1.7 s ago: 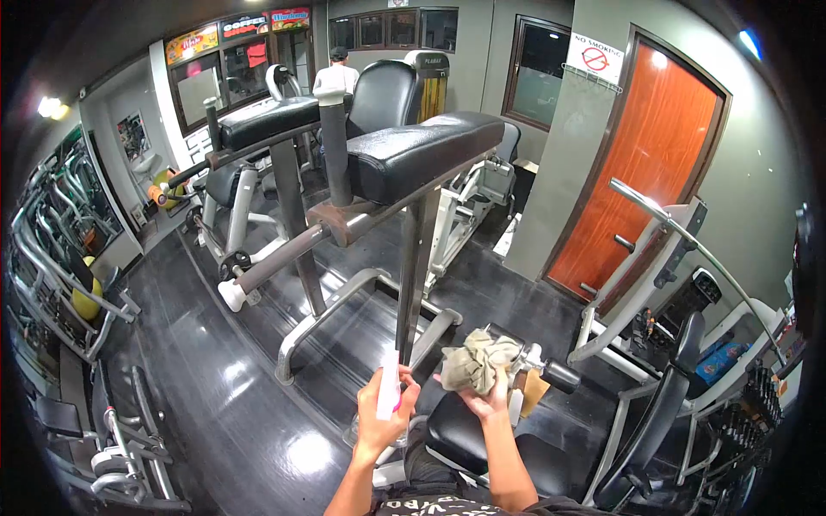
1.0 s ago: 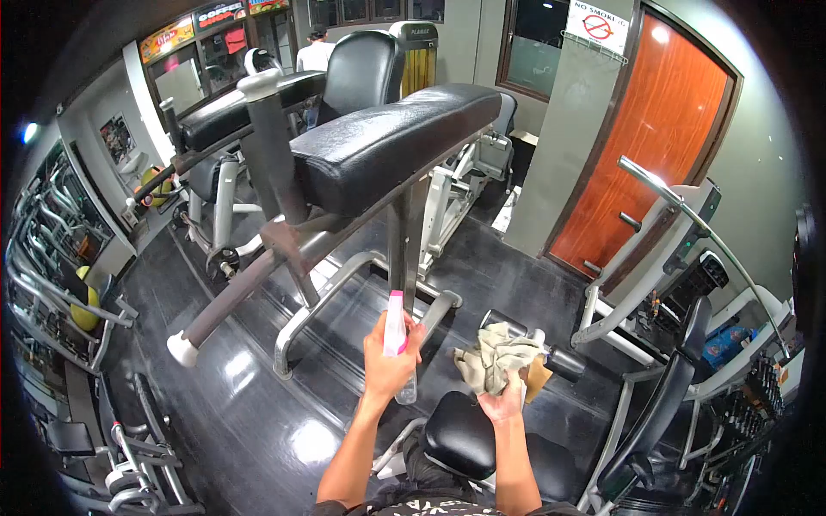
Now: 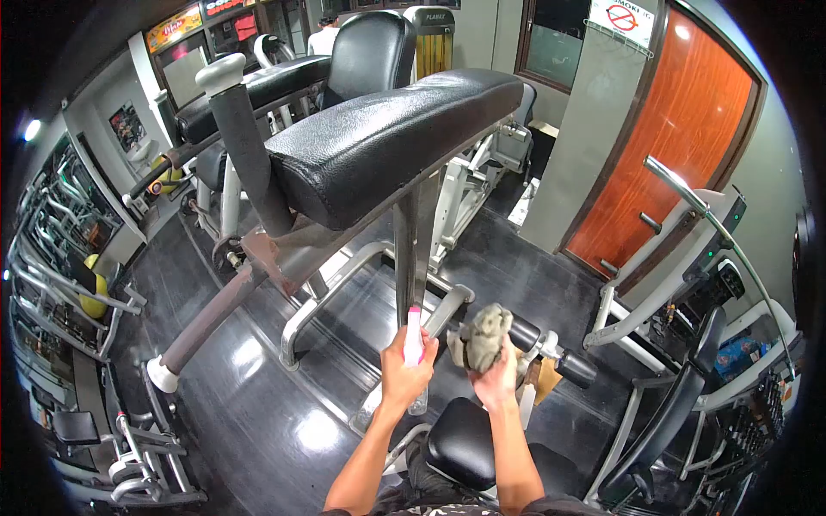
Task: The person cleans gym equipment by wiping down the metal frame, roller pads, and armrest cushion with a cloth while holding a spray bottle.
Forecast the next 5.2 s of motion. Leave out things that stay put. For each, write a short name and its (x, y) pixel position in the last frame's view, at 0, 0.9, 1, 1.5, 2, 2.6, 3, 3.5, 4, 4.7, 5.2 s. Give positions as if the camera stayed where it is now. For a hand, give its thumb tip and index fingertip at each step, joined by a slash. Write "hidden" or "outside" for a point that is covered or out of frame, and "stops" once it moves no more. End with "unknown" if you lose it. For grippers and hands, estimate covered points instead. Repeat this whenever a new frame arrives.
pink and white spray bottle: (414, 351) (396, 377) (395, 379) (389, 383) (384, 386) (382, 388) (379, 392) (372, 398) (358, 408) (377, 407) (366, 409)
beige cleaning cloth: (481, 338) (441, 256) (461, 199) (438, 221) (454, 169) (460, 180) (428, 277) (395, 217) (420, 307) (390, 267) (396, 262)
left hand: (434, 337)/(425, 337) (421, 363)/(412, 356) (418, 365)/(410, 358) (412, 370)/(404, 362) (406, 372)/(398, 365) (406, 374)/(397, 365) (403, 378)/(395, 370) (397, 384)/(387, 376) (381, 392)/(374, 385) (403, 396)/(393, 383) (390, 396)/(382, 386)
right hand: (507, 331)/(489, 318) (442, 257)/(450, 245) (458, 207)/(468, 196) (438, 211)/(438, 206) (443, 179)/(446, 169) (447, 192)/(456, 181) (425, 281)/(427, 277) (393, 233)/(375, 220) (414, 324)/(407, 321) (397, 290)/(389, 285) (425, 267)/(414, 252)

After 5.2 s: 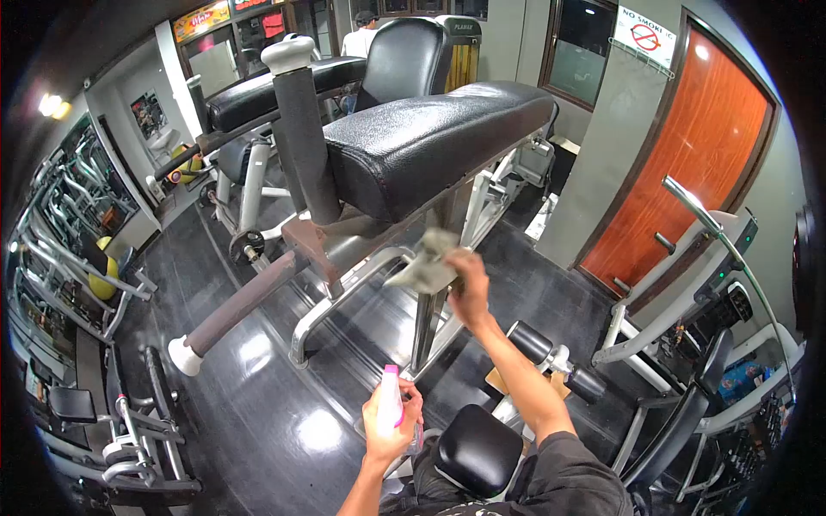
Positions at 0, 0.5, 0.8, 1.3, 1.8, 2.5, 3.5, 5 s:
pink and white spray bottle: (391, 406) (393, 402) (394, 403) (392, 403) (398, 401) (402, 402) (407, 401) (399, 403)
beige cleaning cloth: (427, 263) (431, 281) (452, 273) (456, 255) (467, 203) (477, 190) (464, 229) (460, 218)
left hand: (417, 395)/(409, 384) (420, 390)/(412, 378) (421, 391)/(412, 379) (418, 391)/(411, 381) (425, 390)/(418, 379) (429, 388)/(421, 378) (432, 389)/(426, 376) (425, 391)/(417, 380)
right hand: (455, 270)/(447, 255) (436, 295)/(432, 274) (462, 282)/(467, 263) (442, 263)/(451, 252) (451, 213)/(472, 189) (467, 194)/(477, 178) (473, 200)/(470, 196) (452, 226)/(467, 207)

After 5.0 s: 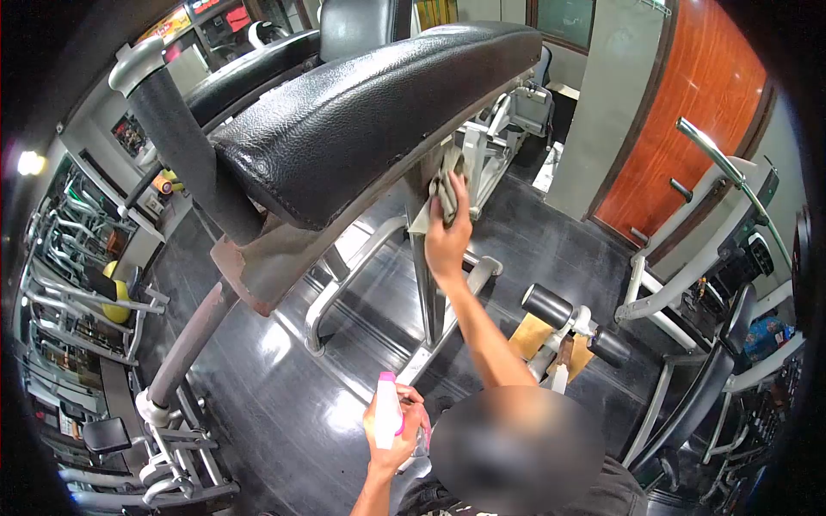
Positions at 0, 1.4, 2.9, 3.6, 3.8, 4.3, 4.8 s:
pink and white spray bottle: (390, 418) (361, 440) outside outside outside outside (166, 462)
beige cleaning cloth: (443, 188) (412, 192) (481, 491) outside outside outside (249, 485)
left hand: (419, 402)/(409, 390) (390, 424)/(381, 414) outside outside outside outside/(213, 514) (175, 469)/(173, 452)
right hand: (434, 200)/(449, 173) (412, 224)/(390, 201) (510, 482)/(485, 466) outside outside outside (266, 492)/(250, 468)

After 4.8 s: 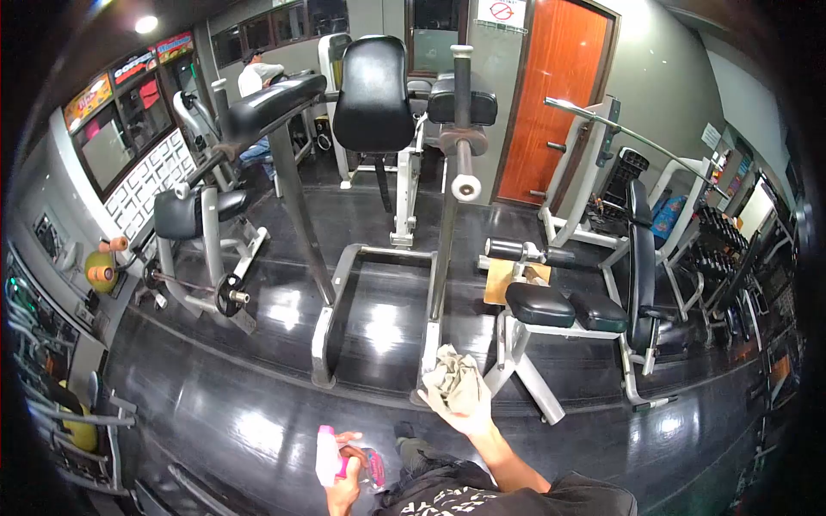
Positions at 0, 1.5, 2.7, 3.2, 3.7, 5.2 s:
pink and white spray bottle: (336, 459) (351, 159) (395, 101) (396, 109) (391, 116) (382, 85)
beige cleaning cloth: (453, 382) (406, 216) (425, 172) (421, 178) (419, 178) (445, 77)
left hand: (358, 453)/(343, 430) (360, 160)/(371, 156) (407, 99)/(408, 95) (402, 111)/(404, 110) (392, 120)/(401, 111) (388, 85)/(395, 88)
right hand: (477, 362)/(448, 355) (426, 217)/(421, 206) (436, 170)/(440, 168) (425, 176)/(435, 178) (419, 178)/(432, 177) (434, 89)/(439, 87)

